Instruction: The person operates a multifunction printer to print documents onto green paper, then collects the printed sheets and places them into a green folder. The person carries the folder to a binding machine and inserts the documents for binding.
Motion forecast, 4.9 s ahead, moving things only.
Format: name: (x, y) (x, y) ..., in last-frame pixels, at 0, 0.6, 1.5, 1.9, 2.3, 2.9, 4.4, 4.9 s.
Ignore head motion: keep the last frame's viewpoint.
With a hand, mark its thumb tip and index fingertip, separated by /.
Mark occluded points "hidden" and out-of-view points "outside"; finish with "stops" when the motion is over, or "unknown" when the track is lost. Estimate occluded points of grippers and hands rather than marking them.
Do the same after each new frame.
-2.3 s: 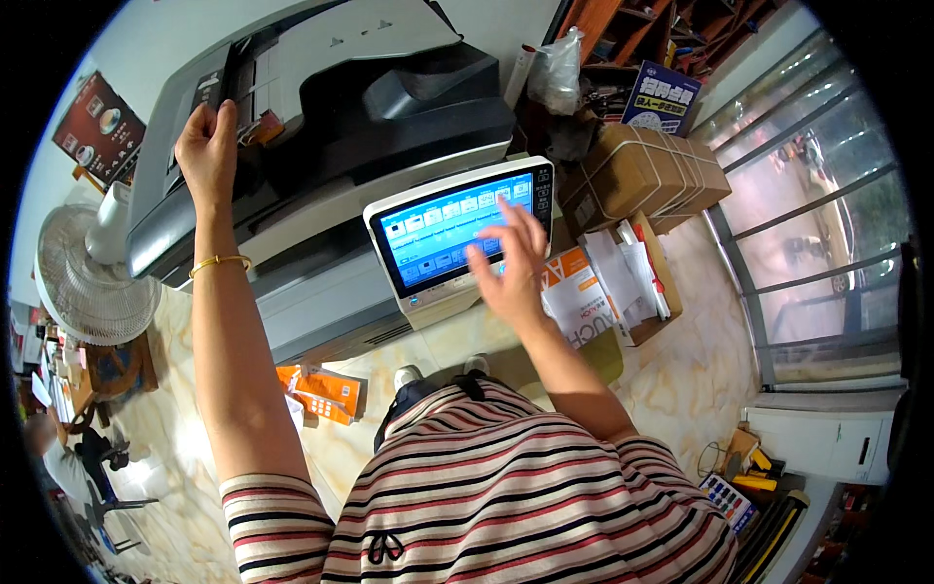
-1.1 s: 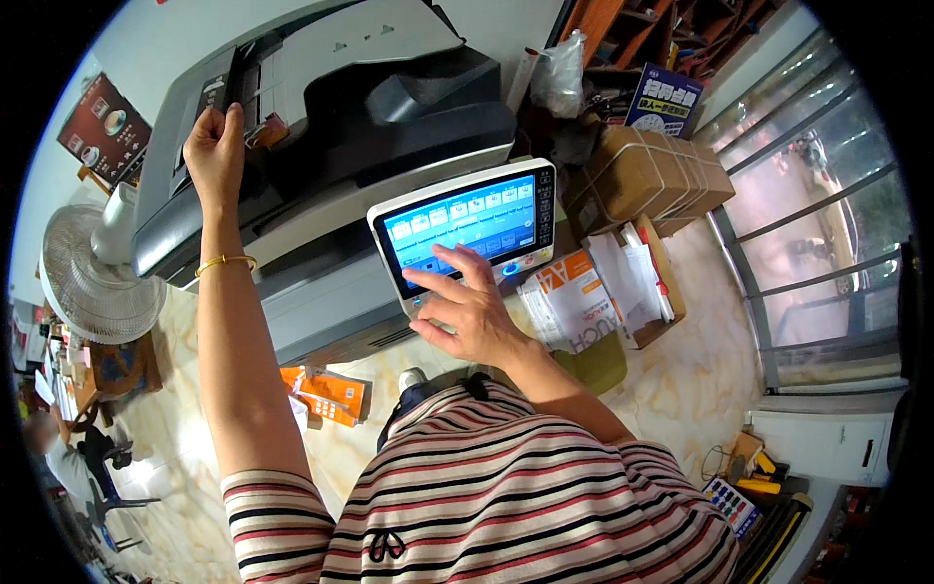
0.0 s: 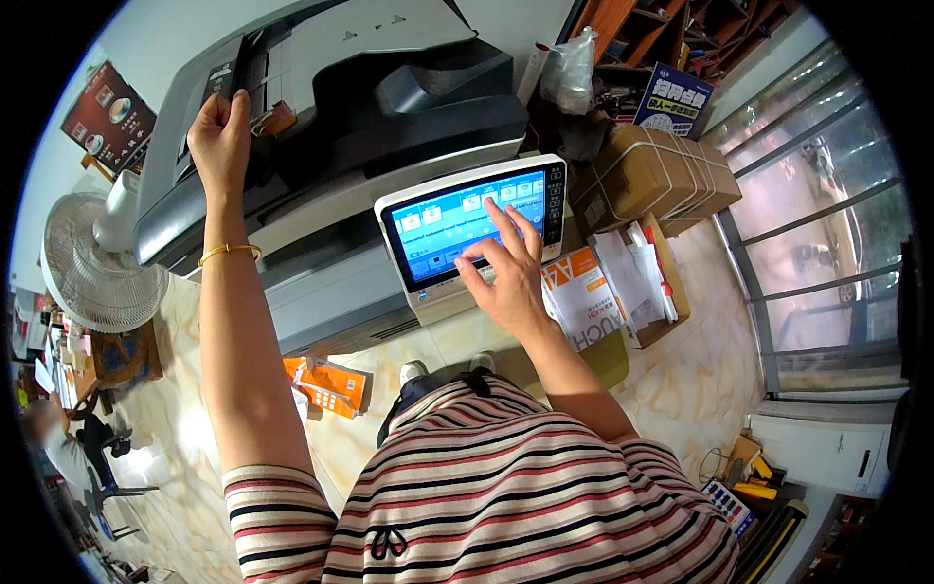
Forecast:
right hand: (464, 264)/(474, 262) (486, 254)/(502, 228) (530, 243)/(545, 210) (525, 239)/(547, 210) (540, 238)/(547, 214) (537, 249)/(548, 216) (523, 265)/(551, 216) (520, 267)/(557, 219)

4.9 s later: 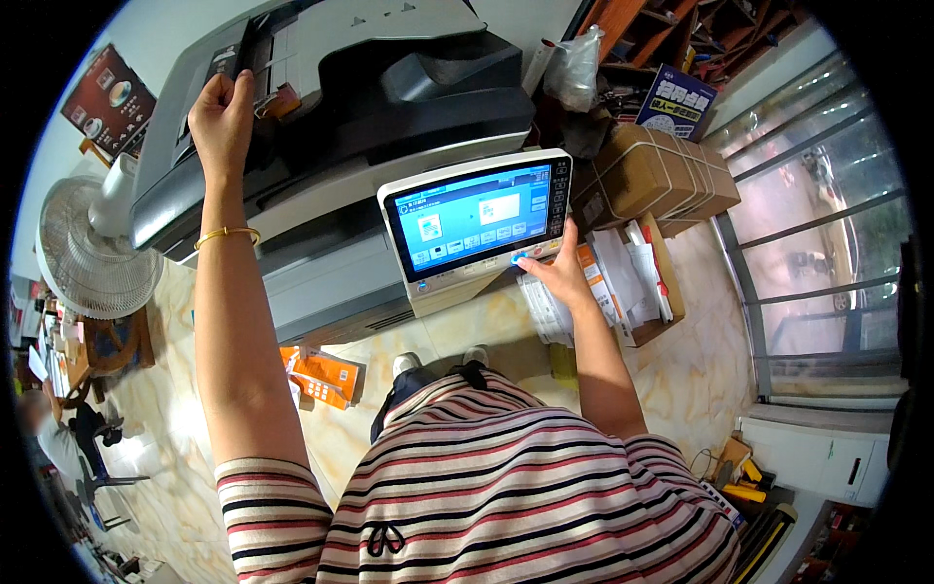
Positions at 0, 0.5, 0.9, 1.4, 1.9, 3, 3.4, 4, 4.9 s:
green paper sheets: hidden hidden (543, 177) (543, 177) (543, 177) (505, 189) (512, 183) (500, 191) (502, 188)
left hand: (246, 71)/(228, 108) (246, 72)/(228, 106) (243, 73)/(226, 110) (240, 83)/(216, 115) (480, 84)/(478, 75) (491, 75)/(498, 73) (511, 80)/(504, 73) (497, 75)/(505, 74) (504, 71)/(510, 71)
right hand: (520, 261)/(559, 214) (524, 258)/(560, 215) (518, 264)/(560, 216) (513, 274)/(550, 217) (560, 232)/(547, 225) (537, 198)/(550, 191) (539, 190)/(553, 183) (544, 197)/(542, 189) (547, 192)/(544, 185)

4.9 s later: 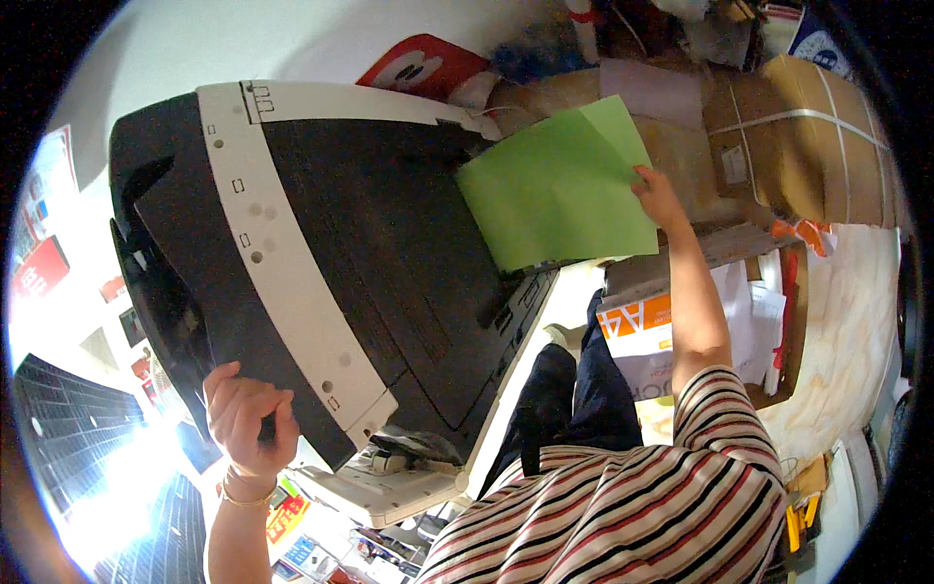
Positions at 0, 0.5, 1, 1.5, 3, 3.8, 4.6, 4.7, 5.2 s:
right hand: (633, 186)/(632, 167) (630, 186)/(629, 169) (633, 188)/(629, 172) (631, 186)/(630, 165) (627, 174)/(621, 153) (651, 175)/(664, 159) (620, 165)/(641, 143) (617, 167)/(641, 141) (627, 147)/(638, 140)

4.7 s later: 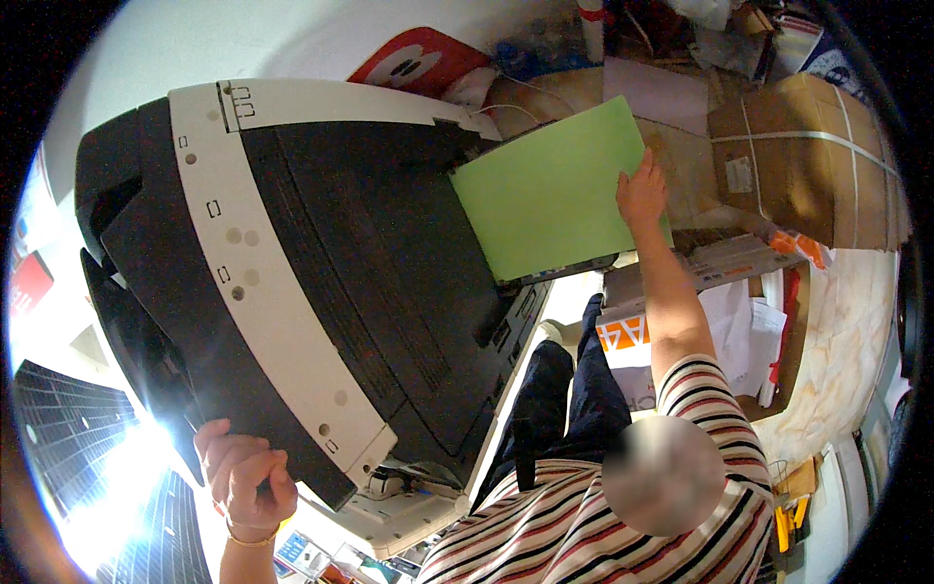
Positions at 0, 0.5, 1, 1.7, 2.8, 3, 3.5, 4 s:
right hand: (624, 175)/(651, 151) (635, 155)/(647, 148) (630, 145)/(619, 150) (632, 156)/(651, 134) (645, 184)/(646, 168) (644, 185)/(646, 168) (640, 186)/(642, 170) (624, 193)/(624, 174)

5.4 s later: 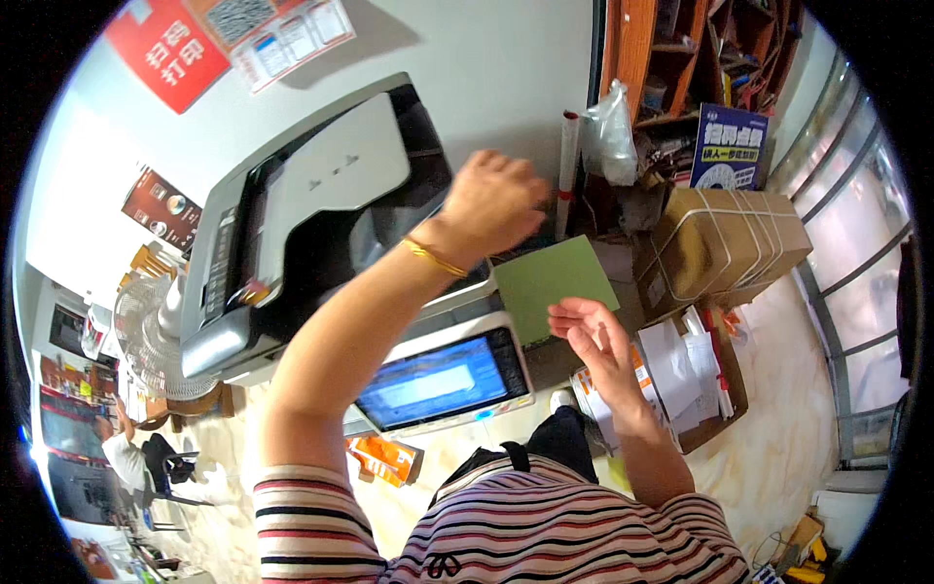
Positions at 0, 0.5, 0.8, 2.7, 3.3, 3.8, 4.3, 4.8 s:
left hand: (536, 214)/(533, 197) (657, 366)/(656, 355) (778, 507)/(788, 486) (332, 404)/(343, 398) (360, 383)/(376, 385) (423, 437)/(428, 446) (623, 500)/(624, 498) (748, 459)/(747, 460)
right hand: (567, 331)/(561, 303) (501, 468)/(490, 412) (542, 581)/(550, 489) (576, 538)/(579, 538) (542, 530)/(548, 530) (565, 557)/(571, 554) outside outside

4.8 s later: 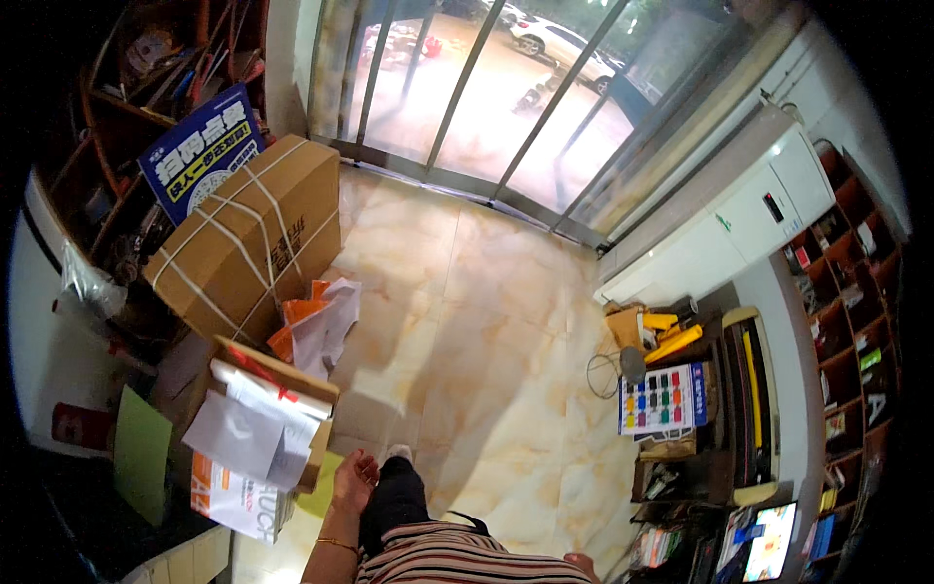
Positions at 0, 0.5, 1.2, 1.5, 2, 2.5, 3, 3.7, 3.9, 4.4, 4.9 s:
clear plastic door curtain panel: (416, 85) (416, 85) (416, 85) (416, 85) (438, 19) (456, 38) (462, 38) stops
left hand: (356, 454)/(361, 451) (400, 300)/(403, 300) (389, 136)/(390, 139) (427, 69)/(427, 69) (474, 45)/(473, 42) (472, 42)/(474, 38) (473, 44)/(475, 39) stops
right hand: (559, 559)/(564, 560) (576, 437)/(575, 444) (514, 277)/(514, 284) (495, 241)/(494, 250) (478, 115)/(480, 119) (454, 110)/(456, 113) (450, 152)/(451, 160) (456, 137)/(458, 143) (455, 143)/(457, 150) (454, 153)/(458, 158) (453, 142)/(457, 147)

